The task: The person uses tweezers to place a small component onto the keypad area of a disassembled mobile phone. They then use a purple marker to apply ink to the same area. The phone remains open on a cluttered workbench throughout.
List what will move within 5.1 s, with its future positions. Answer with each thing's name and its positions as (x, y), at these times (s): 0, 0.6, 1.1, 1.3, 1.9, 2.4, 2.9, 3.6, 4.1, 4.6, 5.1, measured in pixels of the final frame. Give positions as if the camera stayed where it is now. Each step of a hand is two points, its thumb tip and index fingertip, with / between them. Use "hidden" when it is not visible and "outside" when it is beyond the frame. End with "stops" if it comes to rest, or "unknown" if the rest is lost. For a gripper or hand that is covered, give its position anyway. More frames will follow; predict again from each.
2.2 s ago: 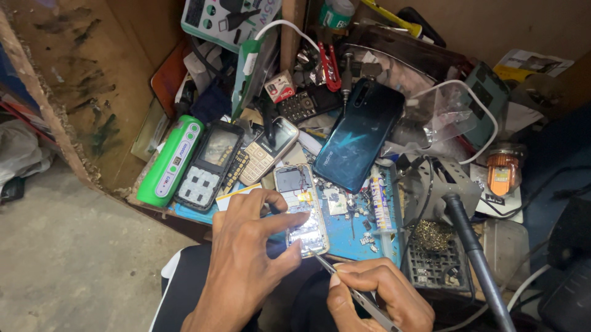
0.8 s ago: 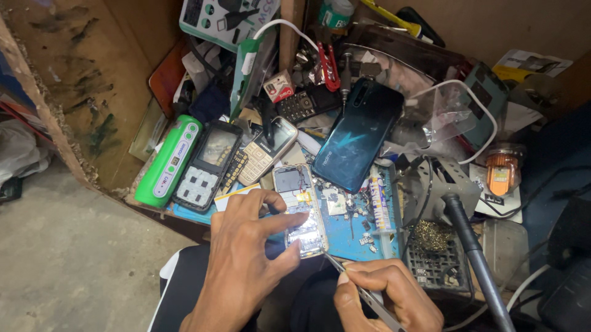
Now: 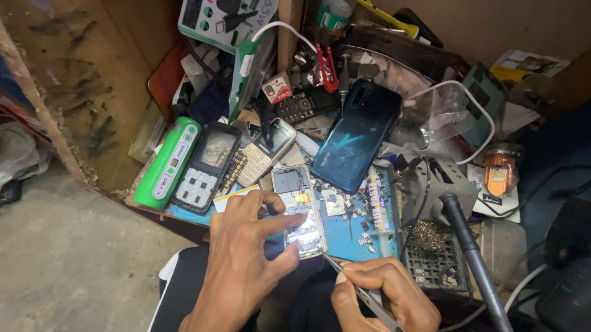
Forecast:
metal tweezers: (364, 295) (354, 293) (349, 294) (343, 294) (339, 294) (341, 288) (336, 284) (337, 281) (335, 279) (339, 280) (352, 278)
left hand: (298, 252)/(298, 219) (285, 242)/(300, 218) stops
right hand: (342, 276)/(352, 277) (332, 273)/(340, 274) (327, 274)/(336, 276) (322, 274)/(331, 276) (321, 277)/(329, 276) (317, 268)/(324, 269) (315, 267)/(322, 267) (315, 264)/(323, 263) (314, 264)/(320, 259) (316, 262)/(322, 257) (332, 264)/(335, 251)

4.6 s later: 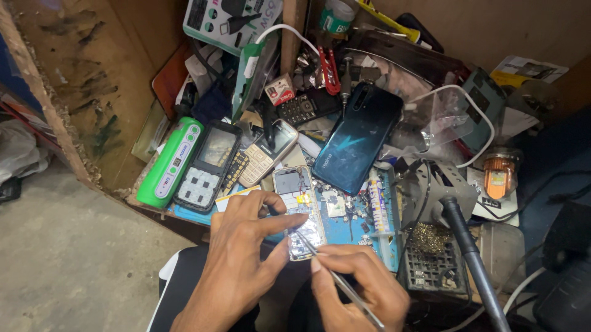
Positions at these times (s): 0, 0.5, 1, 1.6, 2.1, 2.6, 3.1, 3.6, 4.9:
metal tweezers: (339, 280) (351, 279) (336, 266) (337, 268) (339, 270) (341, 260) (338, 256) (339, 255) (340, 261)
left hand: (288, 244)/(300, 219) (289, 245)/(299, 214) (290, 248)/(291, 225) (293, 243)/(292, 225) (294, 244)/(294, 225) (294, 244)/(294, 225) (298, 246)/(296, 228) stops
right hand: (317, 262)/(322, 258) (332, 264)/(335, 252) (319, 265)/(306, 240) (318, 269)/(305, 245) (317, 272)/(306, 250) (317, 252)/(316, 228) (318, 252)/(314, 225) (315, 250)/(317, 224) (316, 256)/(317, 237)

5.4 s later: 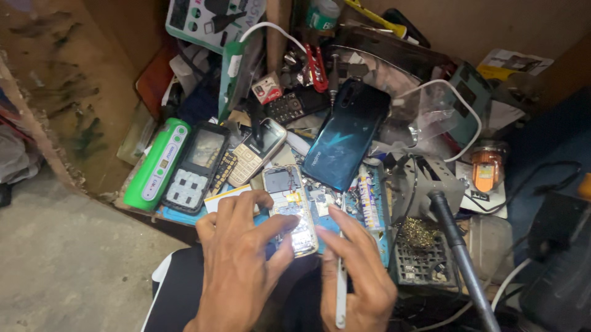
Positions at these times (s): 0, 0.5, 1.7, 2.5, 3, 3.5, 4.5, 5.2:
metal tweezers: (342, 269) (367, 183) (296, 126) (297, 131) stops
purple-labelled syringe: (370, 207) (370, 207) (370, 207) (370, 207) (358, 225) (365, 228) (386, 226) (367, 280)
right hand: (326, 245)/(323, 228) (332, 180)/(338, 179) (308, 127)/(320, 110) (342, 253)/(364, 215) (357, 245)/(355, 223) (350, 254)/(353, 229) (394, 242)/(391, 199) (444, 329)/(360, 261)

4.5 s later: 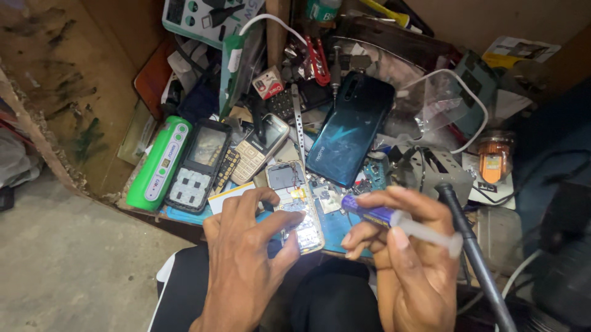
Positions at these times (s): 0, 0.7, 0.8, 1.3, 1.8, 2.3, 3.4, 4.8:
purple-labelled syringe: (392, 219) (373, 273) (375, 275) (356, 276) (351, 274) (342, 274) stops
right hand: (400, 234)/(397, 191) (451, 320)/(366, 254) (454, 315)/(368, 259) (424, 314)/(347, 278) (388, 303)/(337, 279) (349, 303)/(332, 287) (344, 312)/(328, 288) (347, 309)/(327, 286)

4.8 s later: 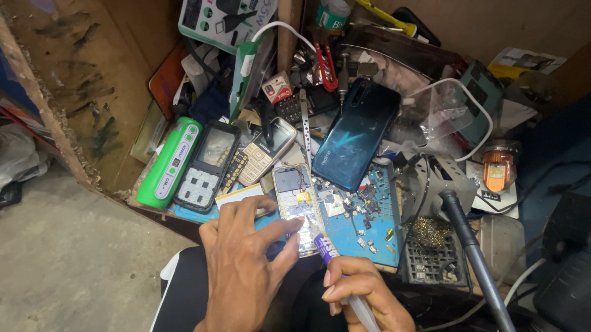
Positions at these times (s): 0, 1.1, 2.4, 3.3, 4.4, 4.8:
left hand: (297, 243)/(295, 223) (297, 245)/(296, 223) (297, 244)/(296, 222) (296, 241)/(287, 219) (295, 239)/(283, 227) (295, 240)/(283, 228)
right hand: (351, 314)/(331, 291) (352, 317)/(338, 297) (370, 307)/(340, 285) (345, 316)/(337, 295) (346, 306)/(324, 294) (340, 316)/(321, 296)

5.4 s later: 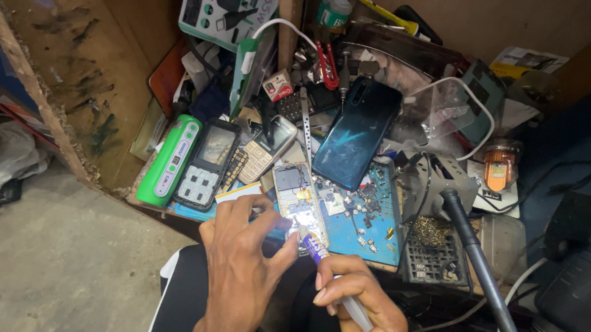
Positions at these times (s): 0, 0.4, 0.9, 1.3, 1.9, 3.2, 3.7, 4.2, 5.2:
purple-labelled syringe: (333, 278) (335, 278) (335, 276) (354, 275) (345, 274) (353, 273) (347, 271) (344, 273) (342, 275)
left hand: (295, 238)/(285, 226) (297, 237)/(285, 227) (297, 238)/(285, 226) (296, 237)/(284, 225) (296, 237)/(284, 225) (297, 238)/(283, 225) (297, 237)/(277, 209) stops
right hand: (342, 318)/(322, 296) (373, 321)/(322, 296) (383, 318)/(321, 297) (422, 321)/(338, 291) (404, 319)/(332, 286) (425, 322)/(342, 287) (418, 314)/(339, 283) (414, 316)/(335, 285) (415, 316)/(335, 287)

